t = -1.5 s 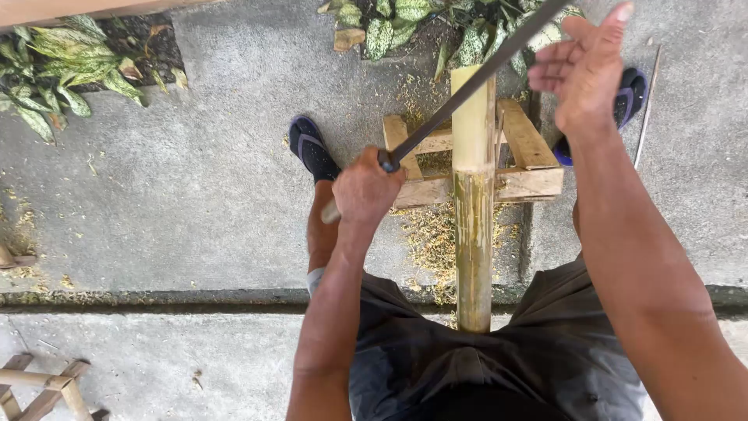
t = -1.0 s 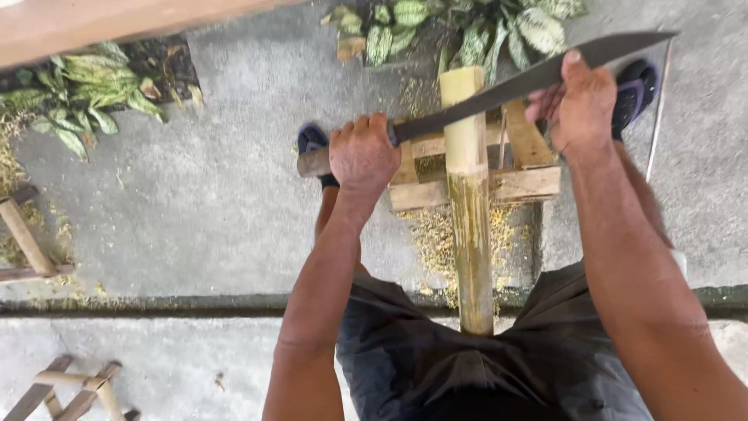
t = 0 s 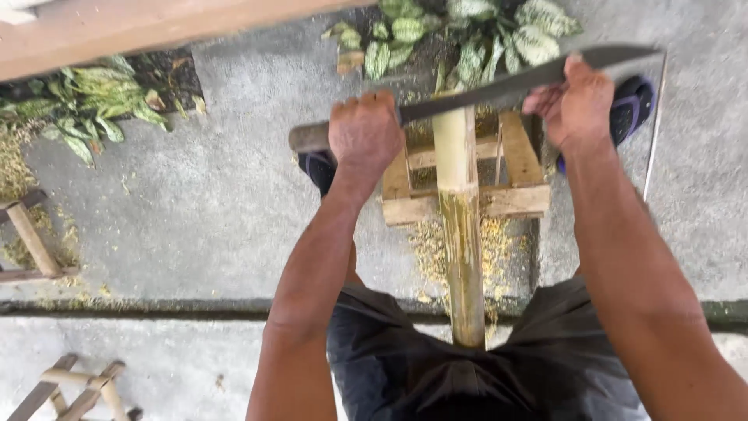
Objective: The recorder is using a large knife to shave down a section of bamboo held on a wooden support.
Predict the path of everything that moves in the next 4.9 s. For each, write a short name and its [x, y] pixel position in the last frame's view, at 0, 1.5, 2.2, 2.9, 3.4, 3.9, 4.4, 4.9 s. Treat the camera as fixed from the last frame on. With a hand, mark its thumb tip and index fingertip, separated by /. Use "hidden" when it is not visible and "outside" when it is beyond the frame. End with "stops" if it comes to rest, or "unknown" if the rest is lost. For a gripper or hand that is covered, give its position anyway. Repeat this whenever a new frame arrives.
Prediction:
machete with wooden handle: [477, 96] [478, 113] [482, 118] [481, 116] [481, 113] [481, 73] [372, 92] [360, 283]
bamboo section: [460, 218] [460, 218] [460, 218] [460, 218] [460, 218] [460, 218] [471, 209] [480, 261]
left hand: [390, 114]/[382, 117] [391, 128]/[379, 132] [392, 125]/[383, 127] [390, 126]/[383, 129] [393, 118]/[383, 122] [385, 104]/[380, 100] [368, 174]/[350, 164] [403, 324]/[397, 319]
right hand: [577, 47]/[554, 64] [576, 64]/[551, 85] [585, 71]/[560, 81] [584, 74]/[559, 88] [585, 64]/[561, 78] [586, 29]/[555, 47] [469, 42]/[468, 30] [472, 157]/[462, 131]

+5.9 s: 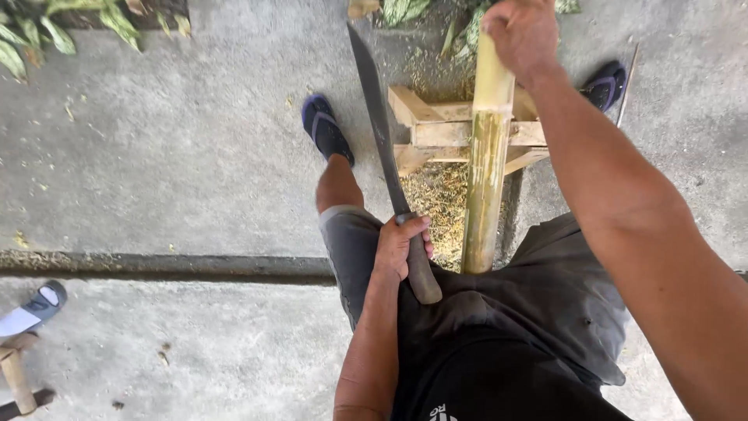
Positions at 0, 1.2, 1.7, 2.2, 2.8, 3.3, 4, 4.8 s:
machete with wooden handle: [390, 175] [408, 210] [417, 206] [419, 188] [420, 221] [419, 246] [526, 400] [533, 409]
bamboo section: [489, 143] [490, 149] [495, 169] [489, 160] [493, 179] [488, 199] stops
left hand: [427, 220]/[421, 221] [430, 240]/[426, 242] [443, 250]/[435, 251] [449, 237]/[439, 238] [445, 256]/[437, 257] [445, 278]/[439, 281] outside outside
right hand: [485, 24]/[487, 23] [473, 234]/[483, 223] [487, 235]/[471, 213] [466, 226]/[484, 203] [471, 241]/[488, 218] [673, 309]/[675, 300] [666, 334]/[643, 310] outside/[576, 388]

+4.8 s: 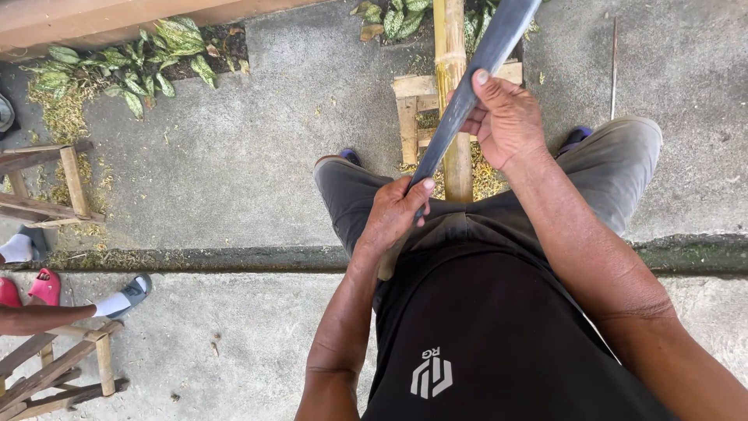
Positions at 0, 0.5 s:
machete with wooden handle: [450, 126] [417, 109]
left hand: [432, 179]/[431, 195] [409, 159]/[415, 178]
right hand: [484, 75]/[473, 86] [439, 173]/[443, 182]

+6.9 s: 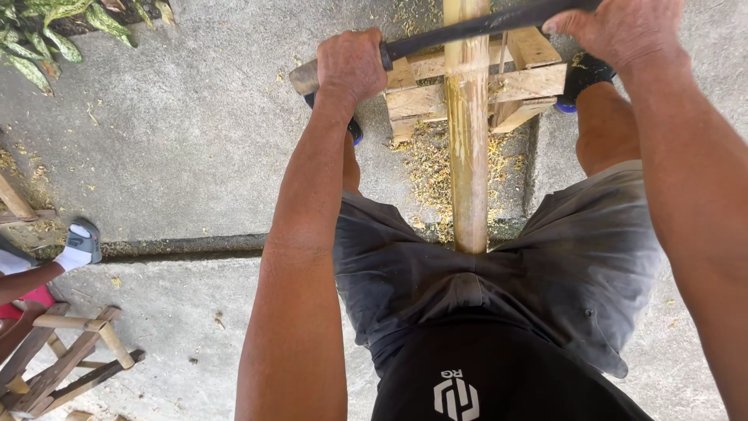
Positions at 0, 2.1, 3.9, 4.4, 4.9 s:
machete with wooden handle: [462, 30] outside outside outside outside
left hand: [375, 59]/[371, 52] outside/[367, 21] outside outside outside/[373, 12]
right hand: [558, 30]/[598, 10] outside unknown

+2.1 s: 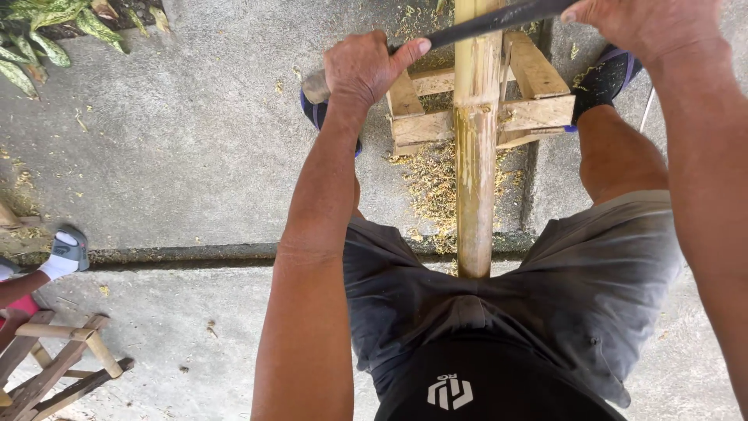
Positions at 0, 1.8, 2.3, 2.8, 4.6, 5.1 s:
machete with wooden handle: [473, 27] outside outside [488, 29] outside outside
left hand: [424, 50]/[380, 70] outside outside [441, 43]/[388, 69] outside outside/[385, 7]

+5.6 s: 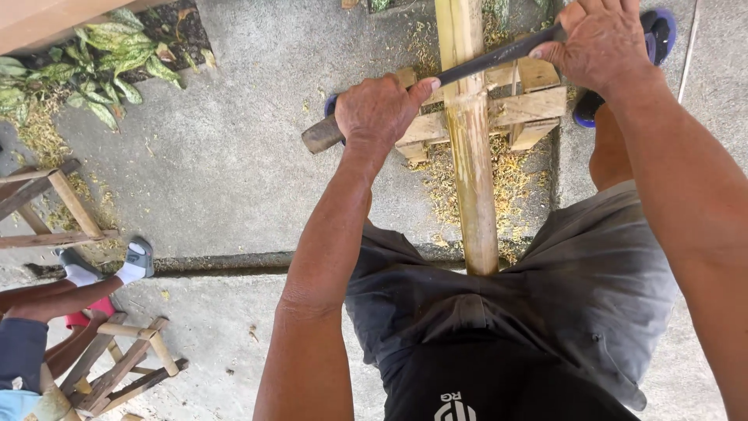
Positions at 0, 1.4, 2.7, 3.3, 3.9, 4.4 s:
machete with wooden handle: [479, 63] outside [460, 0] [468, 28] [468, 35] [470, 34]
left hand: [436, 82]/[393, 107] [409, 11]/[372, 43] [407, 23]/[371, 53] [409, 49]/[372, 74] [409, 54]/[372, 85] [414, 52]/[374, 80]
right hand: [532, 53]/[570, 22] outside outside [523, 22]/outside [523, 26]/[555, 11] [524, 28]/[556, 8]

